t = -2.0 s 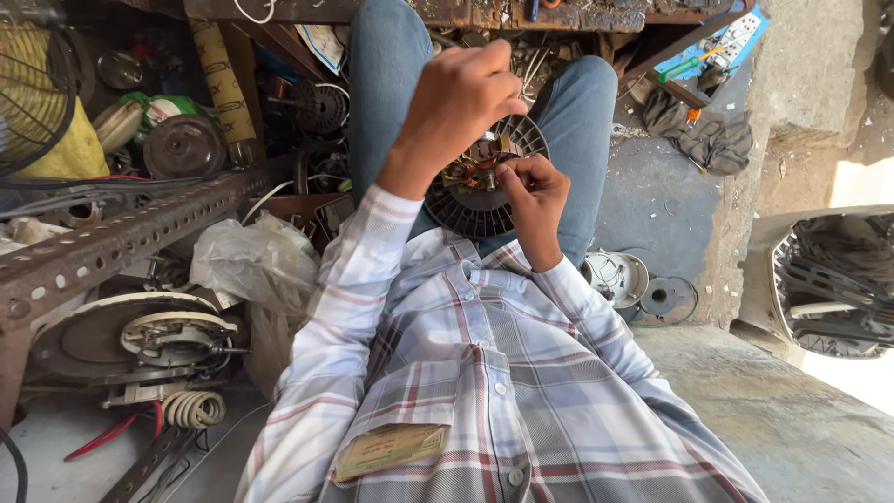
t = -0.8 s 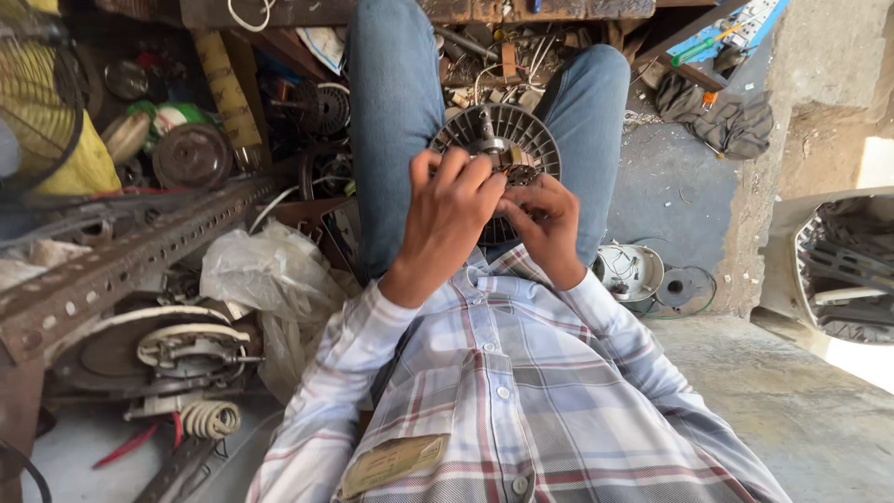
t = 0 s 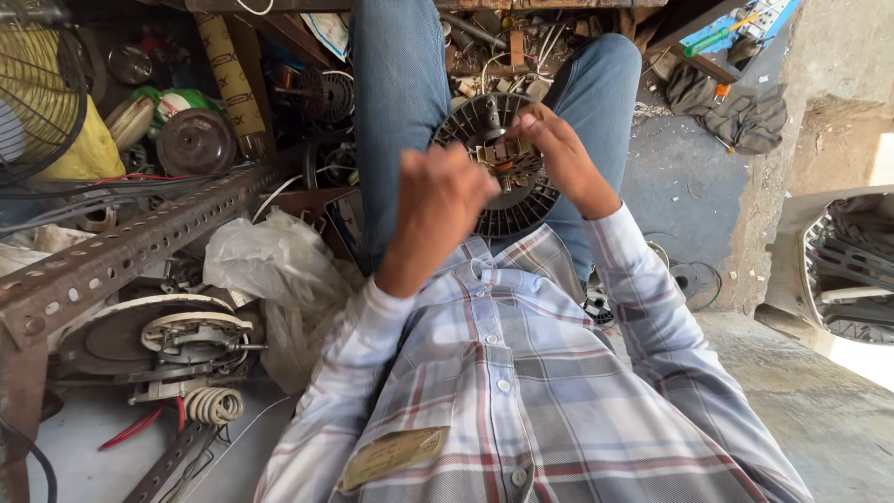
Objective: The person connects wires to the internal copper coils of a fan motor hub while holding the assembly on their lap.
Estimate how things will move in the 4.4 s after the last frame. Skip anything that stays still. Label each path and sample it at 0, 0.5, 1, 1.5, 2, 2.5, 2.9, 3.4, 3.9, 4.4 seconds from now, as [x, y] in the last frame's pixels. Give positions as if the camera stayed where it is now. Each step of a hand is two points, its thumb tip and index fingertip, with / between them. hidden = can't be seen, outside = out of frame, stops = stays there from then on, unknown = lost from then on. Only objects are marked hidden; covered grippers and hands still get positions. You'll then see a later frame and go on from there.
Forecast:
thin copper wire: [497, 187] [489, 161] [481, 135] [479, 124] [478, 114] [496, 204] [491, 109] [497, 217] [485, 167] [473, 118]
left hand: [495, 184]/[481, 185] [510, 158]/[503, 167] [481, 135]/[463, 140] [500, 185]/[494, 191] [482, 119]/[465, 121] [492, 208]/[484, 213] [495, 91]/[480, 97] [500, 234]/[495, 222] [506, 205]/[497, 215] [475, 111]/[462, 115]
right hand: [531, 121]/[512, 137] [511, 189]/[516, 186] [526, 123]/[506, 133] [502, 201]/[509, 190] [531, 120]/[516, 132] [501, 213]/[500, 197] [529, 163]/[527, 159] [532, 159]/[521, 160] [518, 212]/[512, 199] [520, 138]/[504, 146]

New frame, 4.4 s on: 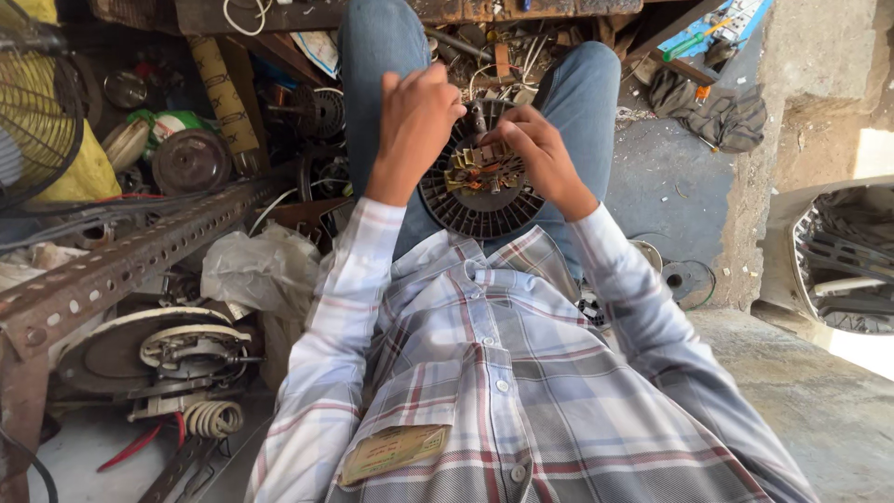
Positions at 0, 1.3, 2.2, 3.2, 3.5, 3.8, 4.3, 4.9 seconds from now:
thin copper wire: [465, 113] [478, 166] [477, 206] [503, 131] [467, 122] [486, 211] [510, 138] [477, 169]
left hand: [466, 107]/[454, 111] [470, 165]/[457, 165] [481, 214]/[475, 208] [498, 125]/[485, 128] [468, 118]/[453, 121] [487, 213]/[474, 210] [496, 128]/[488, 136] [477, 165]/[463, 172]
right hand: [512, 130]/[497, 140] [522, 116]/[502, 137] [491, 168]/[476, 144] [502, 181]/[507, 182] [515, 136]/[499, 154] [519, 131]/[500, 140] [502, 184]/[504, 182] [529, 120]/[506, 138]

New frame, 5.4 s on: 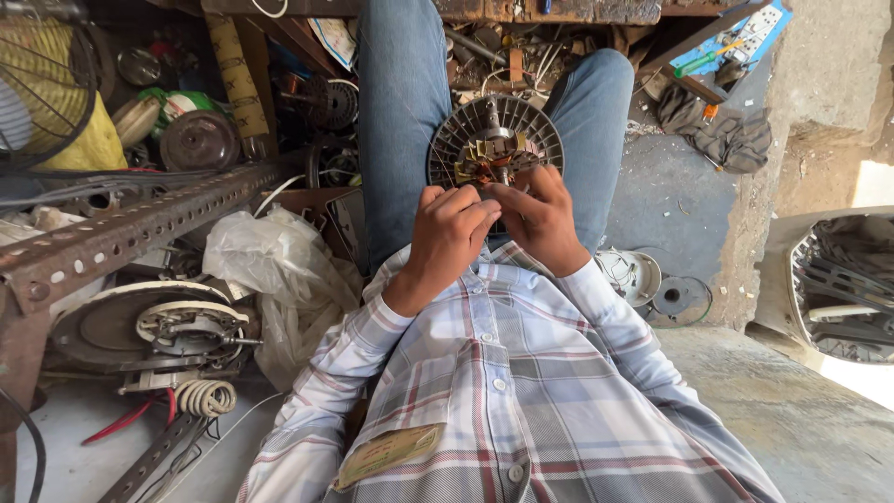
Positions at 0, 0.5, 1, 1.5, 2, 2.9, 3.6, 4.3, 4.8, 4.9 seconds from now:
thin copper wire: [499, 205] [475, 185] [490, 202] [491, 216] [481, 106] [509, 162] [487, 116] [497, 207] [488, 109] [478, 106]
left hand: [498, 214]/[495, 208] [475, 189]/[471, 184] [491, 212]/[487, 202] [490, 228]/[480, 231] [484, 103]/[469, 102] [503, 159]/[494, 162] [491, 110]/[471, 107] [498, 220]/[492, 210] [492, 104]/[481, 104] [477, 103]/[466, 103]
right hand: [498, 202]/[489, 180] [477, 174]/[461, 156] [495, 128]/[474, 128] [501, 203]/[493, 189] [527, 142]/[519, 147] [489, 188]/[505, 173] [531, 138]/[515, 141] [505, 205]/[501, 189] [522, 150]/[522, 151] [526, 130]/[513, 133]

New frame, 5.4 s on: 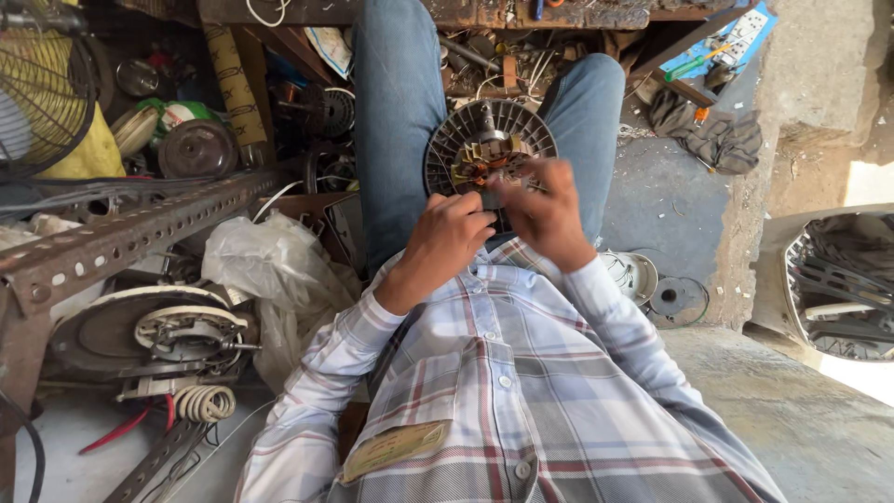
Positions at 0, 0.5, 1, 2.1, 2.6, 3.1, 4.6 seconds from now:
thin copper wire: [494, 218] [524, 139] [524, 128] [518, 119] [479, 117] [488, 213] [529, 150]
left hand: [495, 232]/[491, 222] [525, 135]/[510, 137] [521, 127]/[513, 118] [522, 118]/[510, 113] [480, 116]/[468, 116] [488, 215]/[488, 207] [518, 141]/[515, 144]
right hand: [508, 195]/[501, 175] [497, 186]/[507, 177] [516, 162]/[530, 154] [502, 161]/[523, 135] [527, 160]/[502, 143] [506, 187]/[499, 165] [514, 186]/[518, 183]

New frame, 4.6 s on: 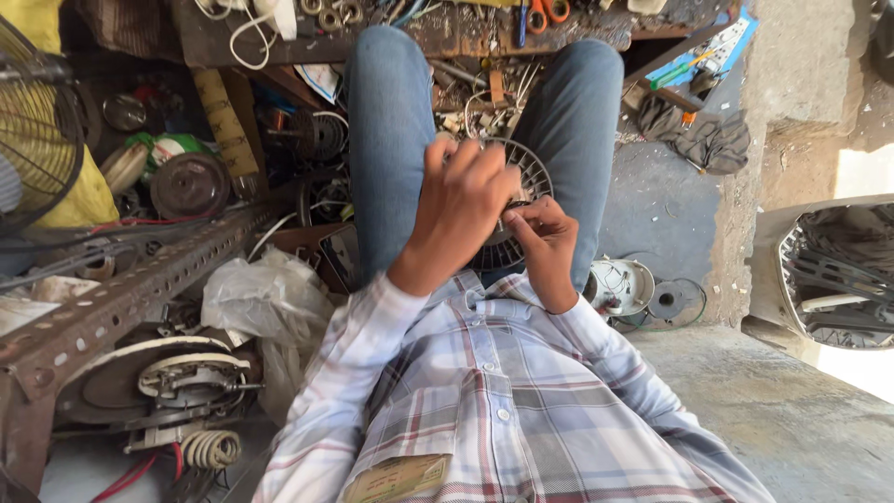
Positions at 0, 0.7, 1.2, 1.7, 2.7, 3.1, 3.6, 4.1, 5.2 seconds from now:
thin copper wire: [517, 193] [494, 224] [481, 222] [487, 240] [471, 155] [488, 247] [483, 151] [488, 238] [494, 237]
left hand: [505, 185]/[503, 188] [493, 231]/[486, 219] [481, 228]/[477, 219] [486, 253]/[485, 240] [473, 154]/[458, 153] [488, 265]/[486, 246] [482, 143]/[474, 143] [489, 241]/[480, 232] [491, 235]/[485, 236]
right hand: [505, 219]/[509, 216] [523, 169]/[504, 172] [507, 222]/[508, 198] [481, 175]/[480, 185] [512, 170]/[500, 177] [513, 198]/[508, 184] [508, 204]/[508, 205] [521, 175]/[509, 177] [518, 173]/[506, 177]

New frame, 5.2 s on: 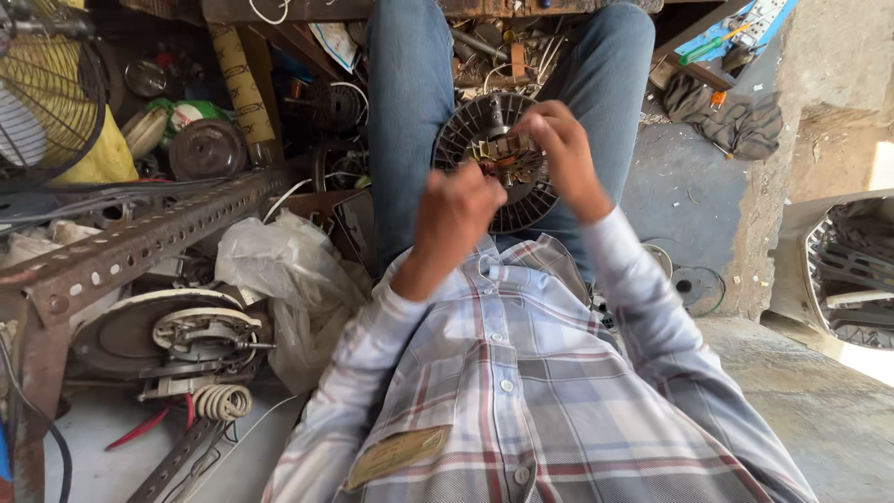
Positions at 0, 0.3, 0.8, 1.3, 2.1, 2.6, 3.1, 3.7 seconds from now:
thin copper wire: [503, 193] [504, 191] [477, 105] [501, 212] [479, 104] [478, 171] [510, 216] [510, 109]
left hand: [500, 190]/[494, 192] [505, 195]/[496, 198] [478, 103]/[464, 104] [502, 226]/[498, 213] [481, 104]/[466, 111] [476, 174]/[472, 168] [505, 234]/[508, 212] [508, 107]/[501, 106]
right hand: [531, 128]/[518, 134] [503, 206]/[505, 190] [538, 142]/[526, 142] [517, 165]/[514, 154] [531, 116]/[515, 133] [532, 143]/[508, 137] [528, 145]/[522, 132] [526, 163]/[527, 160]

